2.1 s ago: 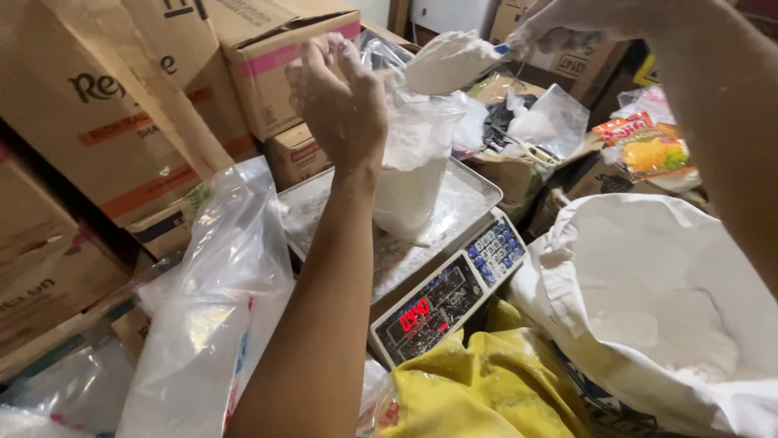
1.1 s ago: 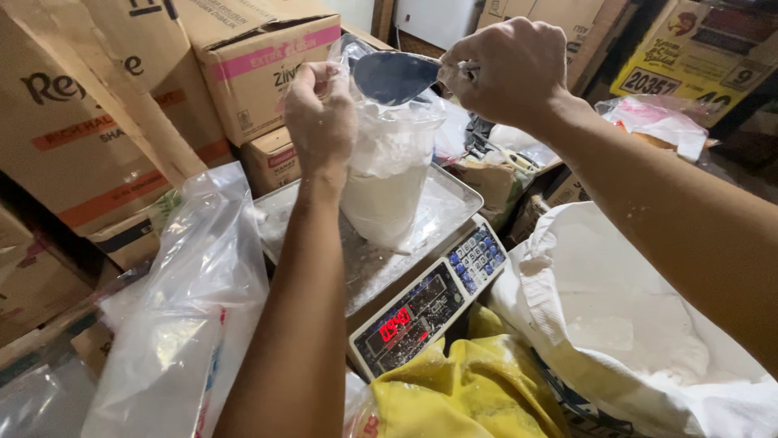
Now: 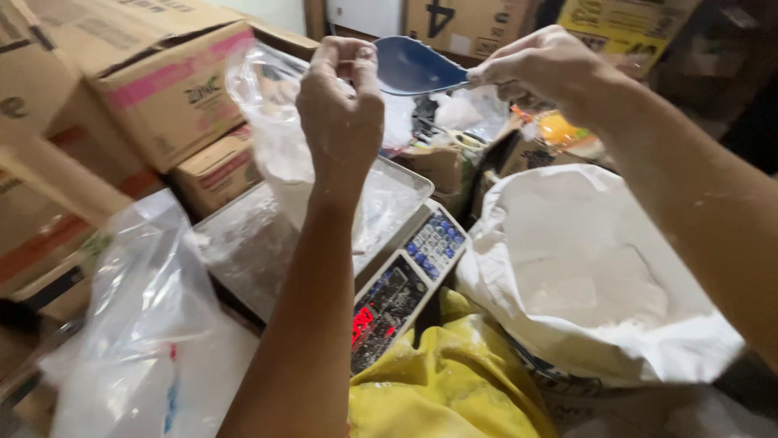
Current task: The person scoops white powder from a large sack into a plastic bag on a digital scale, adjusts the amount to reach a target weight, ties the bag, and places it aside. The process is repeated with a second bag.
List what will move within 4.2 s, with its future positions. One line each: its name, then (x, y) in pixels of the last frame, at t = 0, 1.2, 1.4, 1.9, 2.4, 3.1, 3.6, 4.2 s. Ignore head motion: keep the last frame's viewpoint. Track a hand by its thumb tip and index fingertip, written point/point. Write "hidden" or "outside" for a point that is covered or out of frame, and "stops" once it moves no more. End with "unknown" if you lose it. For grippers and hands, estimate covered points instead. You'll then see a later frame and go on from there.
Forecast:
blue plastic scoop: (430, 71) (573, 205) (564, 208) (572, 202) (583, 279) (585, 297) (616, 252) (566, 173)
left hand: (362, 54)/(368, 53) (569, 210)/(562, 223) (561, 213)/(550, 224) (575, 215)/(562, 228) (554, 235)/(549, 237) (557, 194)/(549, 207) (532, 193)/(530, 204) (465, 166)/(468, 167)
right hand: (481, 77)/(481, 82) (616, 261)/(626, 205) (606, 285)/(585, 267) (587, 236)/(585, 219) (619, 283)/(605, 276) (626, 292)/(613, 287) (664, 257)/(651, 257) (616, 169)/(605, 178)

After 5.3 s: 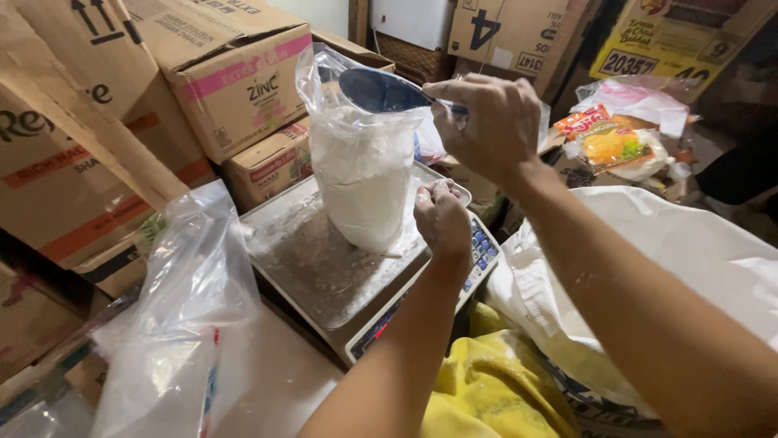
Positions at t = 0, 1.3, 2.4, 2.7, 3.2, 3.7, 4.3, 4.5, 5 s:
blue plastic scoop: (395, 94) (466, 104) (702, 303) (689, 304) (689, 304) (689, 304) (689, 304) (689, 304) hidden
left hand: (440, 185)/(450, 187) (510, 205)/(516, 205) (626, 231)/(626, 240) (667, 277)/(656, 252) (648, 211)/(651, 227) (596, 297)/(598, 268) (552, 210)/(558, 192) (494, 167)/(492, 152) (311, 51)/(252, 16)
right hand: (439, 102)/(429, 90) (501, 144)/(494, 131) (660, 291)/(656, 277) (659, 247)/(595, 258) (628, 280)/(609, 273) (731, 229)/(714, 216) (605, 241)/(597, 230) (512, 180)/(508, 167) (393, 107)/(397, 113)

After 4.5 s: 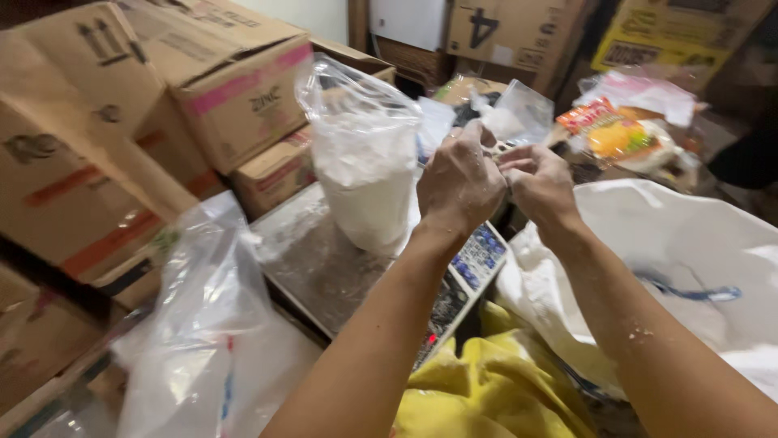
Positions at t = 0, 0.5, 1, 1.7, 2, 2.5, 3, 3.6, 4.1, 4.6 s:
clear plastic bag of white powder: (362, 161) (350, 161) (353, 147) (325, 155) (329, 172) (342, 180) (338, 183) (349, 184) (347, 187) (342, 186)
left hand: (488, 160)/(486, 145) (302, 53)/(243, 21) (275, 23)/(277, 26) (231, 21)/(218, 10) (344, 99)/(302, 60) (372, 69)/(366, 59) (370, 131)/(359, 116) (354, 109)/(360, 122) (346, 124)/(346, 121) (348, 113)/(356, 112)
right hand: (509, 172)/(504, 158) (387, 104)/(392, 109) (419, 40)/(409, 33) (414, 3)/outside (335, 135)/(339, 94) (335, 109)/(328, 109) (326, 85)/(332, 100) (366, 138)/(369, 102) (350, 176)/(358, 119) (340, 118)/(340, 91)

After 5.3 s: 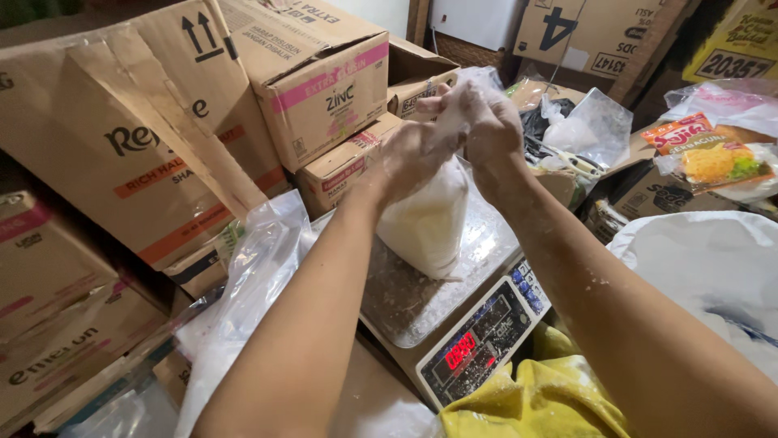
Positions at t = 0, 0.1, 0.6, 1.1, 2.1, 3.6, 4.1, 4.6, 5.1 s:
clear plastic bag of white powder: (428, 209) (428, 211) (437, 209) (435, 219) (436, 216) (462, 214) (451, 217) (446, 228) (584, 219)
left hand: (451, 141)/(444, 144) (451, 149)/(437, 146) (457, 138)/(449, 141) (445, 130)/(454, 154) (458, 136)/(440, 136) (477, 145)/(485, 174) (453, 162)/(461, 178) (452, 217)/(461, 199) (558, 93)/(557, 89)
right hand: (469, 88)/(443, 89) (470, 88)/(446, 98) (471, 93)/(458, 103) (464, 90)/(445, 101) (460, 96)/(437, 117) (508, 75)/(506, 73) (483, 164)/(473, 152) (506, 187)/(501, 205) (524, 189)/(520, 167)

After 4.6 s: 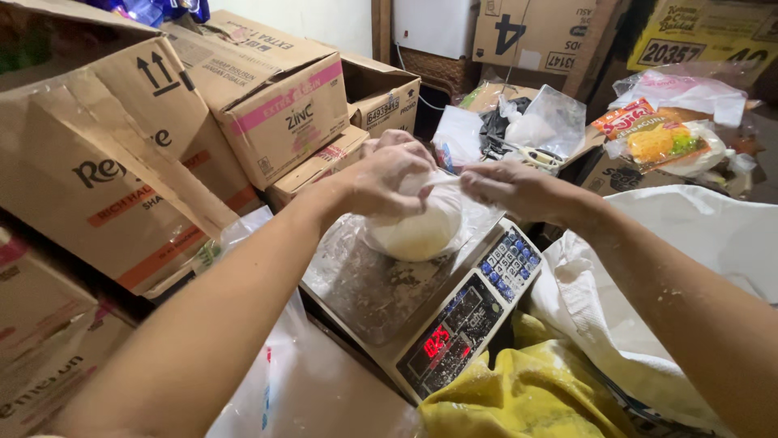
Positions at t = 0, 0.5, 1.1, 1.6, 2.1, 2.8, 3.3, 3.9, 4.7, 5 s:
clear plastic bag of white powder: (416, 221) (535, 198) (523, 156) (407, 221) (405, 236) (402, 254) (400, 248) (404, 234) (405, 212) (404, 211)
left hand: (419, 210)/(426, 192) (501, 85)/(502, 81) (476, 76)/(487, 77) (414, 148)/(421, 142) (407, 168)/(402, 157) (405, 187)/(416, 177) (390, 179)/(383, 152) (379, 165)/(374, 140) (388, 180)/(394, 136) (419, 137)/(412, 148)
right hand: (469, 177)/(468, 195) (478, 176)/(474, 156) (458, 120)/(444, 110) (428, 114)/(415, 138) (422, 182)/(421, 172) (412, 184)/(419, 165) (407, 177)/(411, 168) (400, 170)/(394, 169) (410, 124)/(424, 142) (425, 72)/(422, 77)

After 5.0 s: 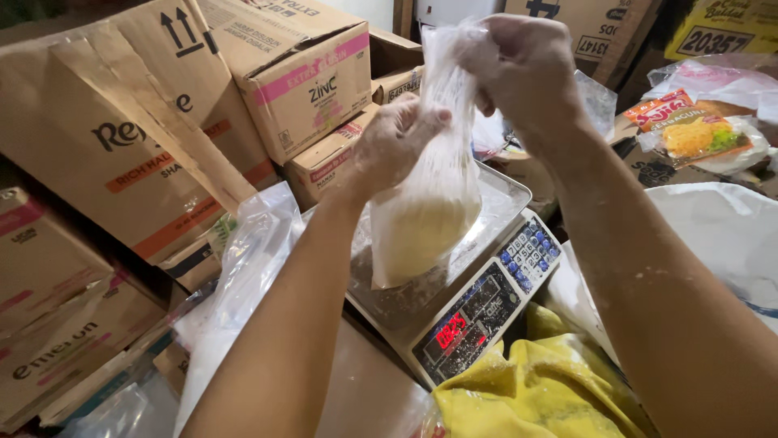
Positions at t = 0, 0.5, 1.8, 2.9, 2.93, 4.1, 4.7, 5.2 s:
clear plastic bag of white powder: (425, 195) (432, 202) (435, 211) (429, 223) (429, 223) (409, 220) (396, 233) (405, 235)
left hand: (445, 117)/(435, 129) (471, 79)/(475, 61) (475, 147)/(473, 172) (455, 175)/(453, 185) (453, 179)/(449, 185) (437, 160)/(423, 159) (432, 155)/(416, 153) (437, 148)/(422, 149)
right hand: (459, 45)/(453, 52) (437, 121)/(432, 127) (424, 69)/outside (489, 174)/(500, 182) (490, 170)/(501, 185) (465, 144)/(465, 141) (405, 181)/(399, 133) (368, 170)/(357, 152)

